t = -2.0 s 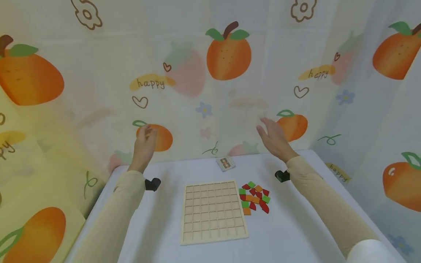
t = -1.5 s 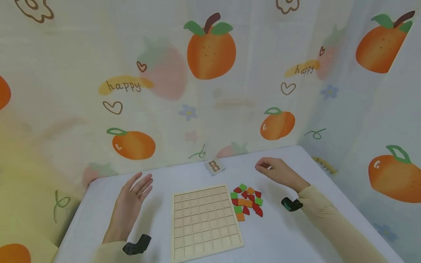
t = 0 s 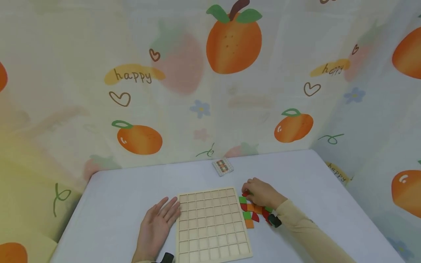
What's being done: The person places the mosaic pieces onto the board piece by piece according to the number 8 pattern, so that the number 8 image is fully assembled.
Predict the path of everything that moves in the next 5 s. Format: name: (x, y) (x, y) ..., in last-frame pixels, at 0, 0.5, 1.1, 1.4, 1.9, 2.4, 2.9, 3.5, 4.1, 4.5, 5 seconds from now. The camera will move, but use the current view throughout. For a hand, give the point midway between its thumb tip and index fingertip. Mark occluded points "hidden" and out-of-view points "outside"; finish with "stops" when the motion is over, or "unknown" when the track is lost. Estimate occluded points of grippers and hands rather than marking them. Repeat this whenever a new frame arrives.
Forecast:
red quarter-circle mosaic piece: (245, 194) (246, 188) (241, 182) (232, 181) (220, 181) (216, 188) (215, 194) stops
right hand: (241, 196) (241, 189) (236, 181) (228, 179) (217, 179) (212, 186) (210, 191) (212, 190) (235, 174) (251, 182) (256, 190)

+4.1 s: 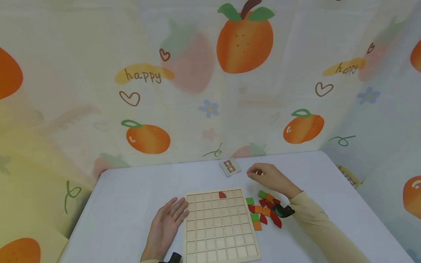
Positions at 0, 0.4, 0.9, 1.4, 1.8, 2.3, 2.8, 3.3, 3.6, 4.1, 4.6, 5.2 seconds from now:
orange square mosaic piece: (269, 197) (269, 197) (269, 197) (269, 198) (269, 198) (266, 192) (250, 179) (231, 175) (222, 176) (216, 186) (214, 193) (215, 196)
right hand: (243, 175) (258, 183) (263, 192) (264, 198) (262, 198) (260, 190) (245, 177) (227, 173) (218, 174) (211, 182) (210, 189) (210, 192)

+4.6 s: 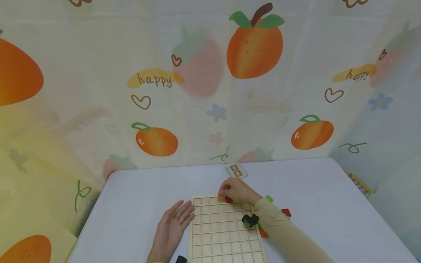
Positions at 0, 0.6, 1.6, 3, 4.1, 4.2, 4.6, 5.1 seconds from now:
red quarter-circle mosaic piece: (286, 213) (286, 213) (286, 213) (286, 213) (287, 211) (286, 211) (287, 210) (286, 198)
right hand: (216, 192) (216, 196) (222, 182) (271, 193) (281, 211) (280, 212) (281, 211) (279, 195)

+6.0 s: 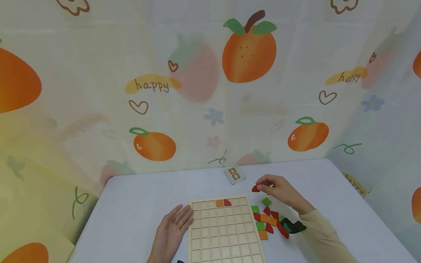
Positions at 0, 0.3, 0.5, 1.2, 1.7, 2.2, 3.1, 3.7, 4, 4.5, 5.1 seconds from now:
red quarter-circle mosaic piece: (256, 188) (245, 189) (238, 187) (225, 183) (217, 187) (211, 194) (212, 202) stops
right hand: (252, 186) (243, 186) (236, 184) (223, 180) (215, 184) (210, 190) (209, 198) (209, 200) (209, 200) (210, 198) (206, 201)

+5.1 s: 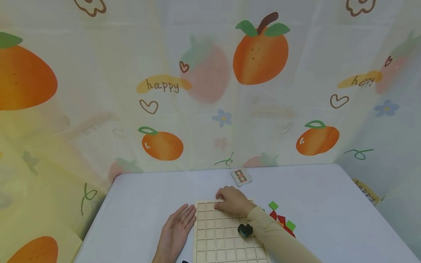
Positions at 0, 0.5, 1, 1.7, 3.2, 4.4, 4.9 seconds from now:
green square mosaic piece: (273, 205) (273, 205) (273, 205) (273, 205) (275, 206) (256, 187) (246, 190)
right hand: (212, 202) (220, 188) (246, 182) (260, 186) (270, 206) (252, 184) (244, 187)

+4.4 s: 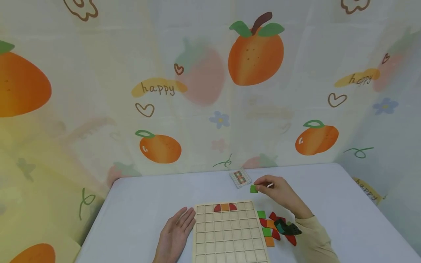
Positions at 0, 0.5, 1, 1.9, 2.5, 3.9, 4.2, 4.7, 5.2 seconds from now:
green square mosaic piece: (254, 188) (244, 192) (239, 195) (235, 208) (235, 214) stops
right hand: (251, 185) (242, 188) (237, 193) (232, 204) (230, 209) (230, 210) (230, 210) (240, 202) (252, 203)

